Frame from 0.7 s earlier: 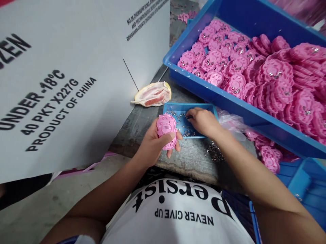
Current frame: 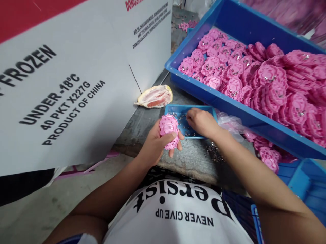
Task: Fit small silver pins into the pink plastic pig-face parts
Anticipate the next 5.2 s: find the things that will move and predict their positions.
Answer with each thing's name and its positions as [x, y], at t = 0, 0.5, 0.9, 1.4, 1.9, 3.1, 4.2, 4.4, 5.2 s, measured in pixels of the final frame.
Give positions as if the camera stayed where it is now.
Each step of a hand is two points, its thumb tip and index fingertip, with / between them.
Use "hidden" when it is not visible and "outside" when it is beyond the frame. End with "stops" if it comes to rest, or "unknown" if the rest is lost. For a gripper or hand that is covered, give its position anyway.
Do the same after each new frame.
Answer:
pink plastic pig-face part: [169, 131] [180, 124] [178, 122] [182, 124] [182, 125] [189, 133] [187, 132] [188, 132] [180, 127]
small silver pin: hidden [191, 132] [194, 132] [198, 133] [196, 137] [192, 137] [191, 137] [191, 137] hidden
left hand: [179, 133]/[174, 125] [189, 133]/[181, 119] [193, 130]/[182, 118] [198, 132]/[186, 121] [195, 135]/[186, 123] [182, 119]/[197, 122] [183, 116]/[195, 121] [184, 117]/[194, 121] [191, 135]/[185, 121]
right hand: [190, 118]/[188, 120] [192, 135]/[196, 135] [193, 133]/[195, 131] [199, 133]/[198, 132] [194, 138]/[200, 135] [194, 135]/[196, 141] [190, 133]/[195, 143] [191, 134]/[195, 143] [215, 114]/[218, 113]

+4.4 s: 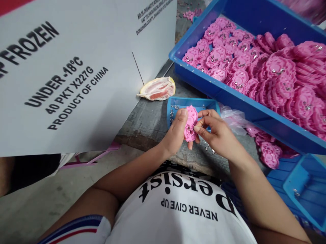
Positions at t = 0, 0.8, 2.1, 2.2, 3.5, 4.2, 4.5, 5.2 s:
pink plastic pig-face part: [191, 123] [183, 118] [174, 118] [174, 118] [167, 104] [160, 99] stops
left hand: [187, 107]/[197, 113] [193, 126]/[188, 113] [183, 122]/[178, 114] [183, 122]/[178, 114] [178, 108]/[172, 99] [171, 102]/[166, 93] stops
right hand: [194, 126]/[198, 135] [219, 106]/[221, 106] [206, 117]/[201, 117] [205, 117]/[200, 117] [198, 110]/[194, 110] [194, 112]/[187, 112] [192, 114]/[185, 111] [198, 113]/[192, 112]

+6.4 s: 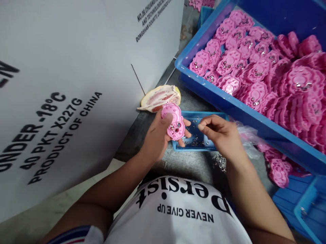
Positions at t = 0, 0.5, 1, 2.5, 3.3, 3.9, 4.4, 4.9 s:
pink plastic pig-face part: [173, 121] [180, 120] [181, 121] [181, 117] [195, 59] [231, 54] [235, 78] [233, 86]
small silver pin: [199, 125] [191, 128] [190, 126] [193, 126] hidden hidden hidden hidden
left hand: [177, 112]/[180, 112] [164, 116]/[188, 108] [161, 118]/[189, 105] [198, 127]/[187, 105] [205, 56]/[200, 49] [231, 54]/[235, 40] [242, 83]/[240, 65] [233, 91]/[240, 74]
right hand: [197, 125]/[199, 129] [191, 128]/[191, 132] [190, 126]/[189, 131] [197, 127]/[197, 127] [205, 142]/[204, 137] [207, 167]/[205, 168] [214, 165]/[211, 167] [226, 174]/[221, 175]

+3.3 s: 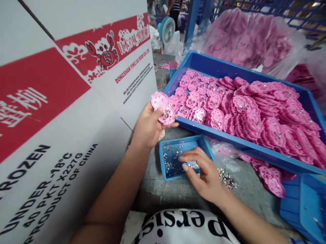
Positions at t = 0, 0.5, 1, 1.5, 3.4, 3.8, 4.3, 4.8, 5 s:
pink plastic pig-face part: [163, 108] [192, 95] [200, 109] [200, 114] stops
left hand: [168, 107]/[165, 102] [193, 95]/[192, 88] [206, 112]/[199, 102] [202, 117]/[202, 107] outside outside/[249, 241] [221, 217]/[220, 207] [225, 196]/[220, 190] [225, 191]/[219, 196]
right hand: [185, 166]/[180, 162] [194, 190]/[191, 192] [202, 188]/[199, 190] [215, 194]/[211, 197] outside/[190, 232] [243, 181]/[245, 179] [229, 166]/[226, 165] [232, 185]/[232, 189] [228, 192]/[225, 196]

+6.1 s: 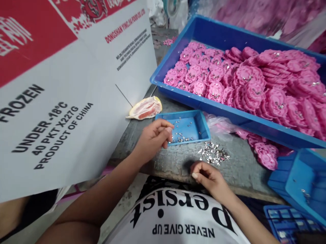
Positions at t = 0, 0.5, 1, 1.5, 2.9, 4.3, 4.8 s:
pink plastic pig-face part: hidden hidden hidden hidden [220, 161] [197, 156] [196, 155]
left hand: [173, 131]/[173, 131] [158, 120]/[156, 118] [165, 121]/[164, 118] [174, 131]/[174, 127] [221, 172]/[214, 153] [208, 171]/[203, 149] [206, 170]/[203, 148]
right hand: [193, 172]/[197, 178] [203, 174]/[207, 181] [212, 174]/[212, 179] [228, 169]/[228, 174] [237, 177]/[237, 182] [204, 158]/[205, 161] [204, 157]/[207, 159]

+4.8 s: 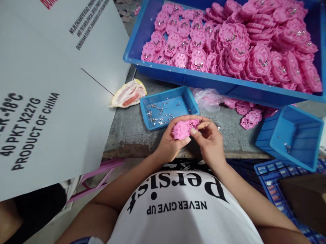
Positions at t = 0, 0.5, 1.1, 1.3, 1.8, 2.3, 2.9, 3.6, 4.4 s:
pink plastic pig-face part: [184, 129] [169, 139] [160, 140] [160, 140] [160, 140] [159, 142] [159, 141] [157, 138] [148, 120]
left hand: [194, 140]/[189, 120] [173, 143]/[175, 128] [165, 146]/[165, 132] [164, 146]/[165, 132] [164, 146]/[165, 133] [164, 147]/[165, 136] [163, 146]/[165, 134] [161, 144]/[163, 132] [162, 125]/[153, 118]
right hand: [192, 129]/[196, 130] [187, 107]/[186, 103] [177, 106]/[176, 108] [175, 105]/[173, 106] [181, 99]/[179, 100] [176, 105]/[171, 107] [173, 105]/[169, 108] [168, 108]/[168, 111] [155, 125]/[162, 126]

